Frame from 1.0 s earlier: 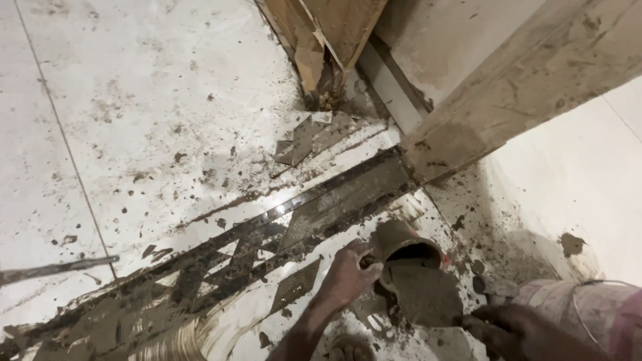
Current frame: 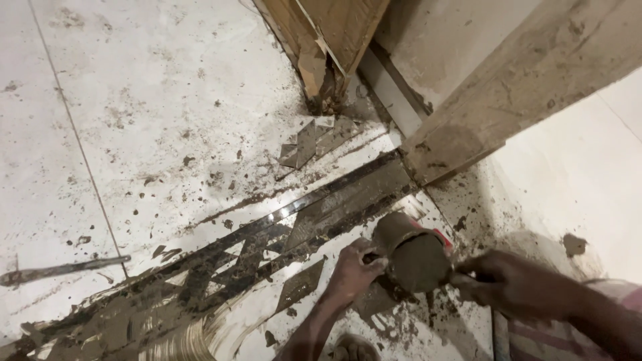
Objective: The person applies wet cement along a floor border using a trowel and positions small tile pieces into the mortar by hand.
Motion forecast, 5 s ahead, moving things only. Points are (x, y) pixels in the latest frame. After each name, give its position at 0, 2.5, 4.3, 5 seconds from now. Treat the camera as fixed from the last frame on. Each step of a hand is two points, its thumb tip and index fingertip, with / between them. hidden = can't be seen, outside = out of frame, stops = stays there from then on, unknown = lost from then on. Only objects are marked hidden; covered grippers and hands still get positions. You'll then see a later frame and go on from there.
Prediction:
cement-coated mug: (409, 246) (401, 226) stops
trowel: (425, 266) (323, 265) hidden (360, 303)
diamond-shaped tile piece: (300, 285) (288, 275) (313, 273) (313, 268)
left hand: (386, 263)/(384, 253) (282, 253)/(274, 257) (302, 264)/(313, 264) (295, 269)/(308, 272)
right hand: (460, 290)/(449, 289) (364, 306)/(366, 281) unknown

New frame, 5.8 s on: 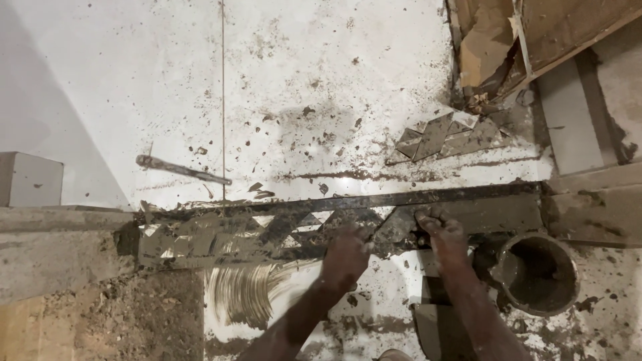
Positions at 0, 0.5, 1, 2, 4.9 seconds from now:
trowel: (451, 333) (451, 333) (451, 333) (451, 333) (444, 234)
diamond-shaped tile piece: (396, 230) (397, 229) (396, 228) (396, 227) (397, 217)
left hand: (370, 244)/(367, 233) (368, 243)/(368, 235) (370, 248)/(370, 233) (378, 249)/(372, 226) (372, 219)/(398, 203)
right hand: (422, 221)/(432, 215) (416, 220)/(428, 209) (407, 220)/(427, 199) (401, 230)/(425, 203) (441, 273)/(431, 265)

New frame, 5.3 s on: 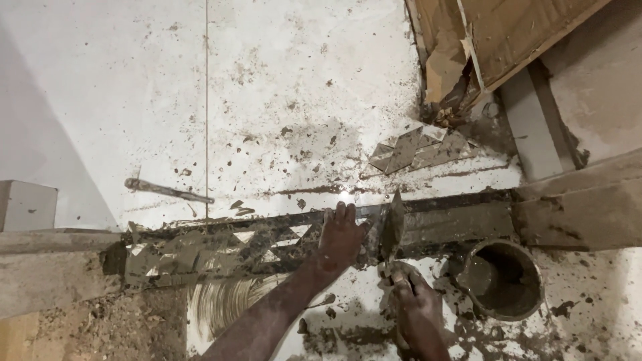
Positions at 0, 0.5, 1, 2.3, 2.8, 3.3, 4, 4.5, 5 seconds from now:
trowel: (392, 231) (385, 233) (387, 232) (457, 328) stops
white triangular tile piece: (369, 171) (369, 171) (369, 171) (369, 171) (371, 175) (350, 208) (371, 246) stops
left hand: (348, 243)/(372, 217) (353, 245)/(363, 223) (350, 241)/(365, 221) (307, 202)/(317, 189) (371, 180)/(370, 163) (357, 220)/(350, 211) (344, 263)/(346, 254) (363, 251)/(366, 242) (367, 249)/(367, 246)

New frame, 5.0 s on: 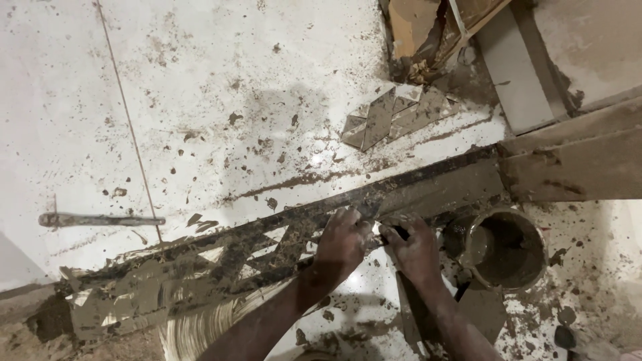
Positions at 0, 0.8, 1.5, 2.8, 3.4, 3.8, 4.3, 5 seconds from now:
left hand: (370, 231)/(368, 227) (368, 230)/(370, 227) (368, 232)/(360, 236) (356, 213)/(352, 213) (365, 227)/(357, 202) (370, 235)/(359, 209) (362, 224)/(361, 197) (361, 228)/(361, 202)

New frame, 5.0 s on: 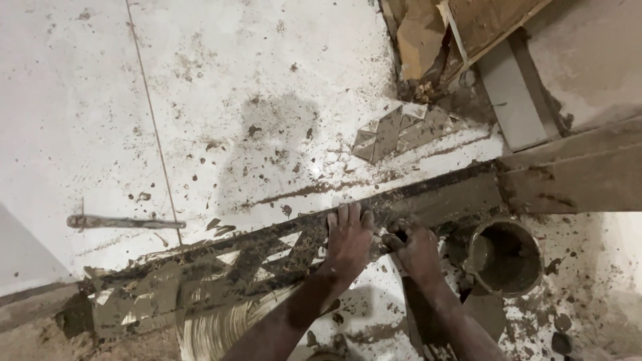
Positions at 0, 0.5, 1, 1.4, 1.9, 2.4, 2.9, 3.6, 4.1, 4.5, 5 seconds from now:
white triangular tile piece: (379, 237) (396, 237) stops
grey triangular tile piece: (364, 151) (364, 151) (369, 146) (368, 148) (364, 150) (348, 171) (375, 264) (386, 230) (392, 224) stops
left hand: (362, 237)/(363, 213) (363, 160)/(356, 136) (366, 148)/(364, 142) (358, 157)/(360, 151) (356, 154)/(354, 149) (339, 175)/(343, 168) (366, 266)/(372, 256) (371, 241)/(371, 235) (373, 215)/(380, 226) (371, 209)/(382, 221) (371, 208)/(376, 224)
right hand: (384, 235)/(395, 224) (395, 241)/(408, 223) (398, 240)/(410, 220) (401, 239)/(406, 224) (405, 239)/(405, 226) (409, 234)/(408, 222) (387, 264)/(385, 251) (406, 238)/(407, 224) (408, 237)/(405, 221) (403, 235)/(404, 222) (399, 236)/(403, 222)

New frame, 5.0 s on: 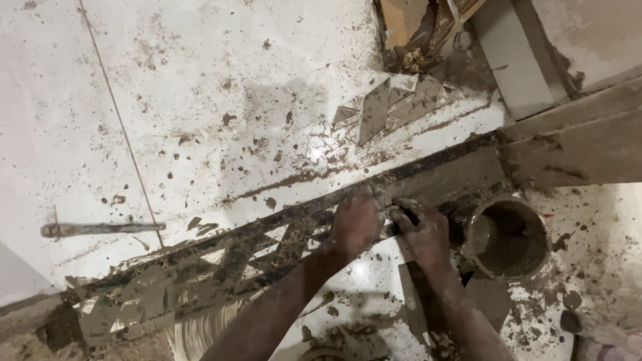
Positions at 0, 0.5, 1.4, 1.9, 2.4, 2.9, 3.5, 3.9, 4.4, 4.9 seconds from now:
diamond-shaped tile piece: (374, 111) (374, 111) (370, 91) (403, 193) (428, 205) (426, 190) (426, 188) (419, 188) (416, 193) (410, 196)
left hand: (363, 188)/(369, 205) (371, 205)/(375, 208) (366, 117)/(359, 115) (359, 219)/(355, 208) (379, 233)/(375, 223) (385, 222)/(383, 224) (388, 222)/(390, 218) (381, 221)/(387, 214) (390, 219)/(392, 214) (381, 199)/(378, 202)
right hand: (394, 217)/(397, 202) (394, 218)/(400, 199) (402, 218)/(406, 205) (412, 227)/(402, 215) (428, 210)/(456, 195) (426, 196)/(448, 185) (422, 199)/(444, 189) (419, 201)/(436, 190) (422, 197)/(442, 181) (417, 200)/(435, 179)

